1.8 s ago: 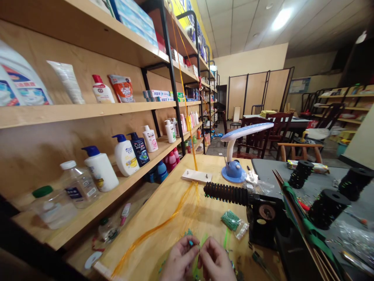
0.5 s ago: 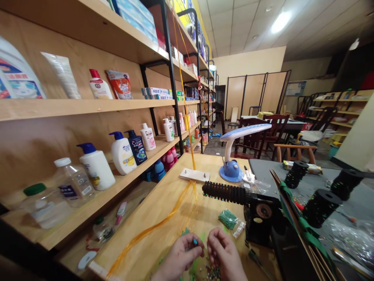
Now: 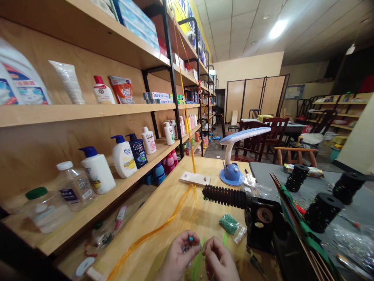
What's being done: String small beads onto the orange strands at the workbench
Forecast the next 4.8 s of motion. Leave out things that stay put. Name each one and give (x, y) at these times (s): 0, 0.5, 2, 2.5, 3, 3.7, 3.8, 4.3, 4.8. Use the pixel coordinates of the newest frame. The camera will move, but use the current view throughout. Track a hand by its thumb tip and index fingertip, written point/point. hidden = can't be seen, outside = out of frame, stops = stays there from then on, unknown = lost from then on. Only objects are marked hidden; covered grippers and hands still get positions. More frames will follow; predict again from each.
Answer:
handful of small multicolored beads: (186, 247) (187, 247) (187, 248) (187, 247) (188, 242) (181, 229) (181, 227) (186, 233) (192, 240)
left hand: (201, 246)/(198, 242) (201, 246)/(198, 242) (201, 250)/(199, 244) (202, 253)/(197, 250) (204, 243)/(197, 245) (195, 226)/(190, 231) (194, 224)/(190, 229) (205, 245)/(209, 247) (205, 241)/(201, 238)
right hand: (205, 245)/(207, 256) (204, 247)/(206, 256) (202, 247)/(206, 257) (202, 249)/(200, 256) (204, 247)/(204, 253) (201, 252)/(207, 256) (202, 249)/(209, 254) (206, 243)/(210, 250) (207, 242)/(206, 233)

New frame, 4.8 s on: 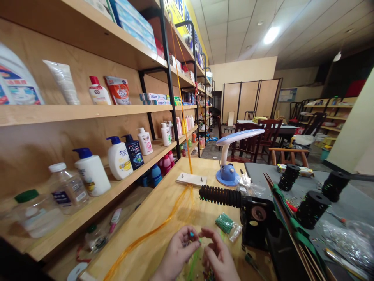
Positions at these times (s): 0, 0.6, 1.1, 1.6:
handful of small multicolored beads: (189, 240) (185, 246) (187, 246) (188, 245)
right hand: (204, 242)/(202, 233) (202, 246)/(202, 256) unknown

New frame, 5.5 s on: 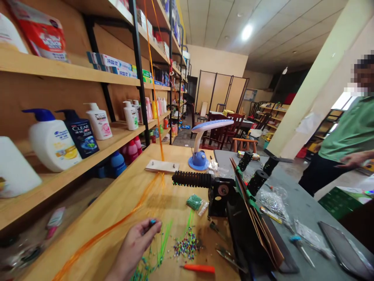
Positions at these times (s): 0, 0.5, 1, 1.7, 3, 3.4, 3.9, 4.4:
orange-handled needle tool: (199, 269) (191, 266) (181, 239) (180, 241) (182, 242) (185, 239) (185, 241) (187, 242)
left hand: (164, 222)/(162, 229) (167, 225)/(163, 234) (174, 227)/(170, 237) (177, 228)/(173, 240) (180, 233)/(174, 240) (179, 236)/(180, 243) (183, 233)/(178, 242) (183, 236)/(179, 242)

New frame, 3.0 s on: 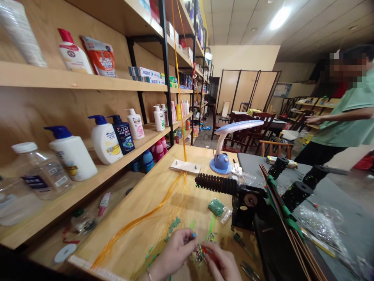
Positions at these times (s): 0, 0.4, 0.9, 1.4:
right hand: (204, 255)/(198, 249) (207, 252)/(202, 251) (206, 253)/(205, 259) (207, 253)/(203, 261)

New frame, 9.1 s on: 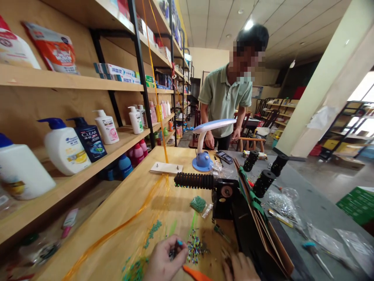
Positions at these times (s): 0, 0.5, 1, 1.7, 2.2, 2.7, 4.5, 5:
small dark green lighter: (219, 230) (219, 222) (200, 245) (198, 245) (199, 244) (197, 245) (198, 245) hidden
handful of small multicolored beads: (174, 251) (171, 246) (178, 245) (179, 246) (179, 245) (179, 245) (180, 245) (175, 244)
left hand: (189, 250)/(187, 254) (184, 240)/(184, 246) (190, 239)/(192, 245) stops

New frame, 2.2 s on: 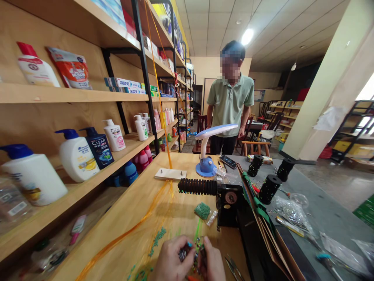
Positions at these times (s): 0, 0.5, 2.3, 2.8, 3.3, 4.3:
small dark green lighter: (203, 253) (202, 254) (202, 254) hidden hidden (229, 238)
handful of small multicolored beads: (183, 254) (183, 253) (184, 253) (179, 253) stops
right hand: (198, 246)/(194, 253) (195, 250)/(196, 246) (198, 244)/(194, 256) (228, 236)/(231, 240) (209, 252)/(205, 236) (204, 254)/(195, 245)

